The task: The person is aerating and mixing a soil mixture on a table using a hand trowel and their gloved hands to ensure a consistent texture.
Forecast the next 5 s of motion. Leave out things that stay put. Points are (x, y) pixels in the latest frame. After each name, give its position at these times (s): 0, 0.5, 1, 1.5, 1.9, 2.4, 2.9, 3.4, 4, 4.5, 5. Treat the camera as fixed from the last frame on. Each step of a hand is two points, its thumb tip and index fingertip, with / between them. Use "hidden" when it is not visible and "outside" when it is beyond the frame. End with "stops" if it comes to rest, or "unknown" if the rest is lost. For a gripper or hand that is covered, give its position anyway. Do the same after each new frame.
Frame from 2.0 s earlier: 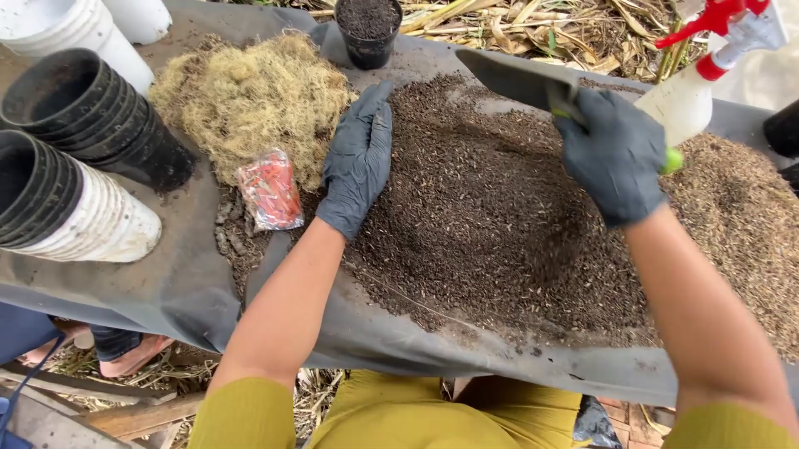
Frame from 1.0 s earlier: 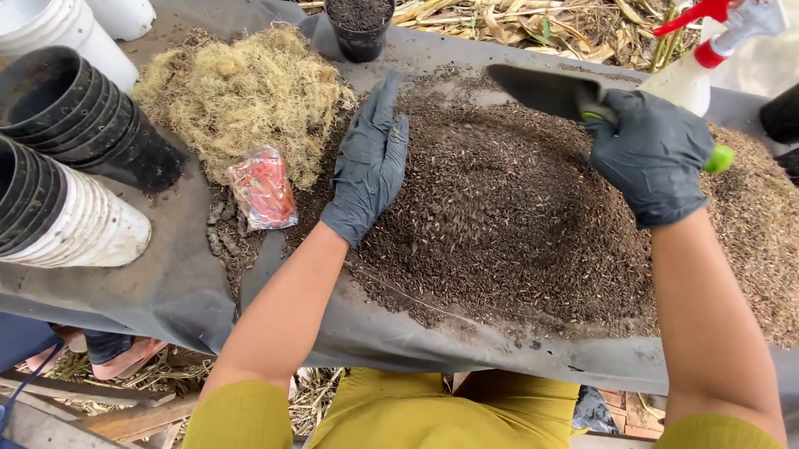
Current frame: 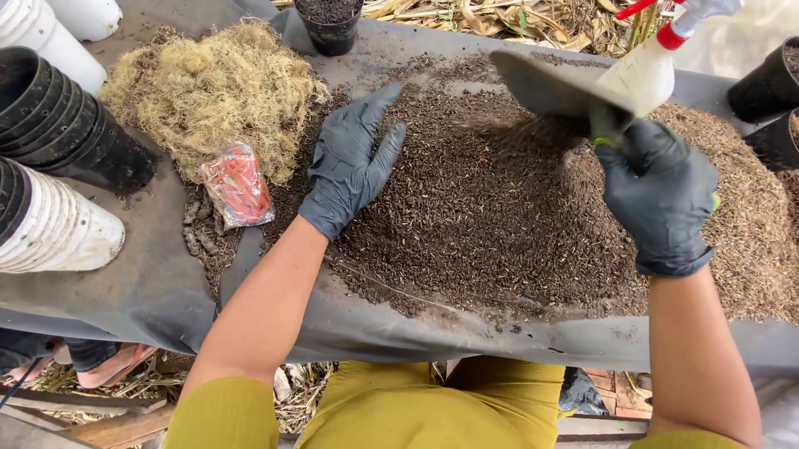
hand trowel with green-tipped handle: (589, 104) (603, 188) (469, 259) (565, 277) (529, 294) (540, 239) (511, 203) (623, 312) (594, 150) (496, 175) (609, 119)
dark soil mixture: (487, 200) (479, 208) (473, 183) (479, 189) (479, 190) (463, 186) (463, 209) (481, 194) (478, 189) (468, 202) (482, 192)
left hand: (399, 125)/(400, 83) (411, 150)/(399, 96) (365, 104)/(390, 101) (395, 126)/(394, 104) (392, 122)/(399, 109) (378, 112)/(390, 139) (389, 124)/(413, 116) (403, 138)/(409, 121) (400, 125)/(411, 113) (437, 174)/(434, 111) (402, 150)/(409, 99)
right hand: (597, 124)/(603, 151) (622, 198)/(623, 184) (480, 276)/(480, 251) (566, 287)/(577, 274) (554, 295)/(542, 274) (548, 255)/(558, 255) (518, 216)/(530, 214) (644, 325)/(638, 305) (595, 174)/(614, 155) (499, 194)/(520, 170) (613, 141)/(622, 160)

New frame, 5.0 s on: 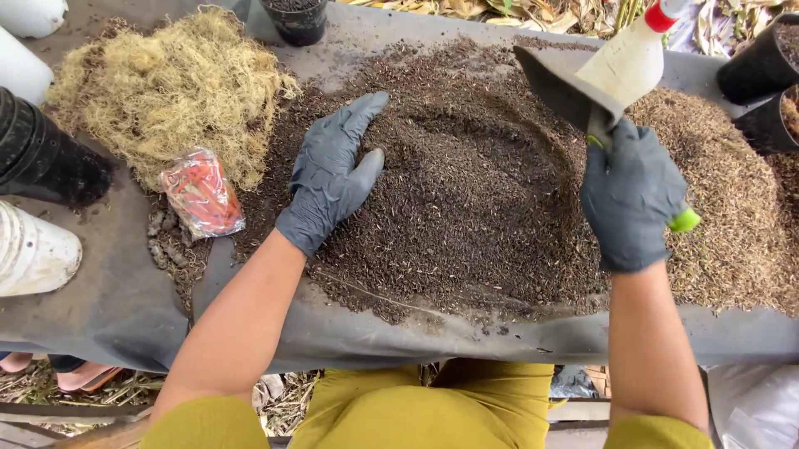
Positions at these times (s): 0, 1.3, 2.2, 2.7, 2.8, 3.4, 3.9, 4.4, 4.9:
hand trowel with green-tipped handle: (597, 109) (492, 49) (613, 165) (589, 147) (582, 145) (585, 153) stops
dark soil mixture: (464, 193) (457, 193) (464, 200) (461, 202) (461, 202) (450, 192) (449, 197) (434, 192) (456, 185)
left hand: (379, 150)/(383, 94) (353, 119)/(342, 80) (350, 116)/(339, 76) (400, 163)/(383, 88) (410, 207)/(380, 91) (457, 165)/(460, 105) (435, 91)/(431, 101) (399, 227)/(384, 118) (425, 120)/(425, 62)
right hand: (601, 133)/(611, 152) (494, 61)/(508, 88) (615, 185)/(623, 185) (601, 172)/(608, 159) (598, 178)/(594, 152) (469, 158)/(458, 112) (487, 87)/(506, 70) (464, 208)/(497, 124) (457, 127)/(465, 76)

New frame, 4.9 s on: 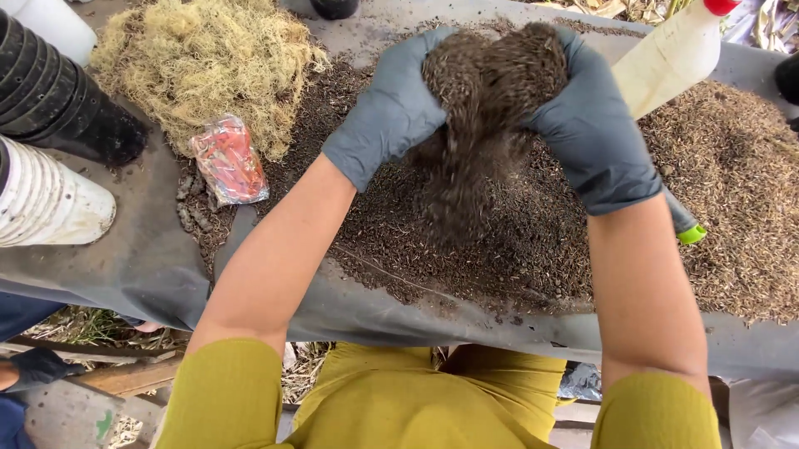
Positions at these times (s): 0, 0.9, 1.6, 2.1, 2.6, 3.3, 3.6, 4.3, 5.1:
hand trowel with green-tipped handle: (674, 212) (674, 212) (674, 212) (674, 212) (674, 212) (674, 212) (674, 212) (624, 138) (533, 23)
dark soil mixture: (481, 168) (454, 177) (478, 159) (484, 165) (452, 187) (467, 169) (467, 166) (477, 170) (471, 174)
left hand: (453, 101)/(458, 39) (395, 96)/(396, 89) (380, 89)/(413, 77) (366, 79)/(405, 78) (385, 96)/(411, 86) (397, 97)/(382, 65) (410, 107)/(396, 89) (390, 90)/(388, 68) (380, 88)/(378, 70)
right hand: (486, 106)/(499, 52) (516, 167)/(508, 133) (423, 212)/(385, 203) (347, 225)/(321, 199) (448, 114)/(434, 94) (547, 205)/(619, 163) (535, 164)/(570, 123) (616, 170)/(641, 168) (557, 38)/(562, 54)

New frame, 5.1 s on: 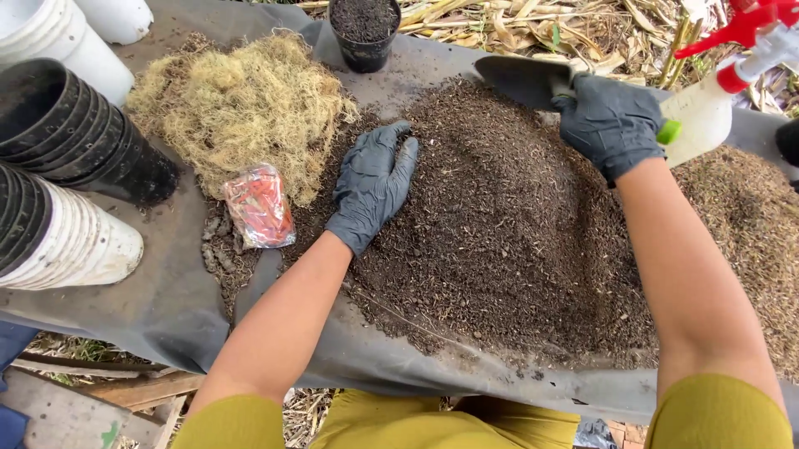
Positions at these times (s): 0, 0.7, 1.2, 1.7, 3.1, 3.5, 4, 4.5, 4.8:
hand trowel with green-tipped handle: (556, 87) (540, 132) (658, 180) (540, 209) (535, 279) (593, 327) (584, 311) (619, 123) (581, 110)
dark soil mixture: (493, 224) (497, 238) (509, 234) (485, 239) (501, 218) (513, 223) (508, 219) (499, 233) (495, 231)
left hand: (412, 143)/(409, 124) (434, 158)/(447, 120) (448, 175)/(449, 176) (408, 140)/(431, 123) (417, 145)/(433, 127) stops
right hand: (576, 101)/(580, 114) (541, 148)/(565, 137) (654, 197)/(678, 200) (536, 228)/(560, 248) (541, 288)/(553, 279) (593, 330)/(619, 318) (606, 308)/(605, 302) (616, 130)/(640, 142) (579, 115)/(596, 137)

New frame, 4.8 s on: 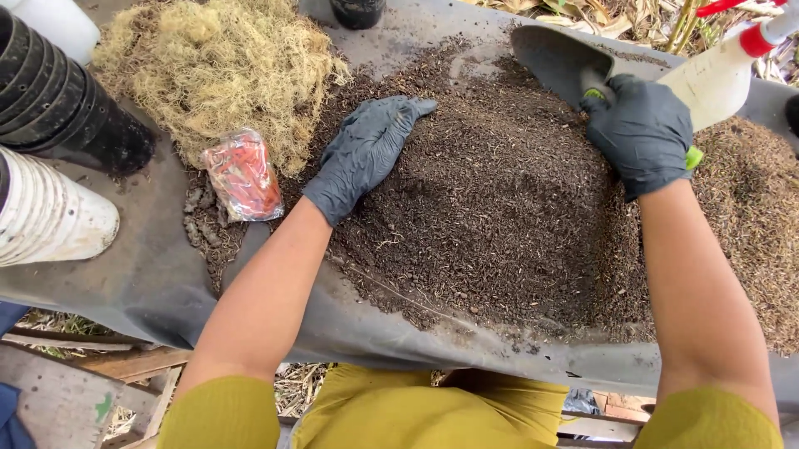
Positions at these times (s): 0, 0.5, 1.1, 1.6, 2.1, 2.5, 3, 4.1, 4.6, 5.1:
hand trowel with green-tipped handle: (591, 75) (573, 51) (527, 79) (651, 168) (682, 186) stops
dark soil mixture: (493, 206) (499, 215) (493, 211) (491, 203) (484, 202) (492, 189) (498, 200) (482, 200) (466, 206) (471, 205)
left hand: (413, 108)/(433, 96) (403, 92)/(392, 44) (382, 89)/(369, 46) (367, 86)/(364, 45) (470, 225)/(470, 101) (482, 153)/(511, 114) (460, 133)/(453, 99) (445, 130)/(442, 92) (428, 130)/(419, 93) (425, 98)/(430, 102)
right hand: (588, 80)/(605, 105) (562, 62)/(582, 103) (530, 102)/(532, 101) (649, 187)/(652, 170) (503, 214)/(580, 113) (529, 149)/(527, 109) (590, 85)/(594, 115) (564, 120)/(574, 92) (499, 208)/(504, 117) (538, 137)/(535, 123)

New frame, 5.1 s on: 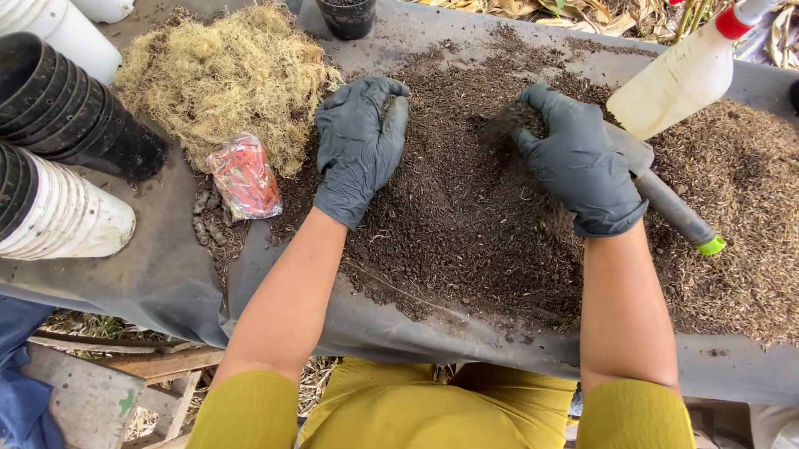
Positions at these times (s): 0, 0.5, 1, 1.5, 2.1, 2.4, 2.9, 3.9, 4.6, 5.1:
dark soil mixture: (462, 200) (454, 204) (506, 186) (468, 203) (483, 199) (483, 199) (467, 204) (484, 199) (477, 199) (461, 204)
left hand: (398, 93)/(405, 97) (406, 92)/(420, 113) (376, 77)/(411, 100) (420, 116)/(420, 99) stops
right hand: (514, 127)/(511, 114) (482, 174)/(467, 123) (411, 238)/(384, 217) (493, 191)/(509, 99) (540, 113)/(542, 85) (541, 80)/(562, 77) (480, 181)/(498, 89) (562, 72)/(567, 86) (525, 130)/(525, 118) (480, 223)/(471, 122)

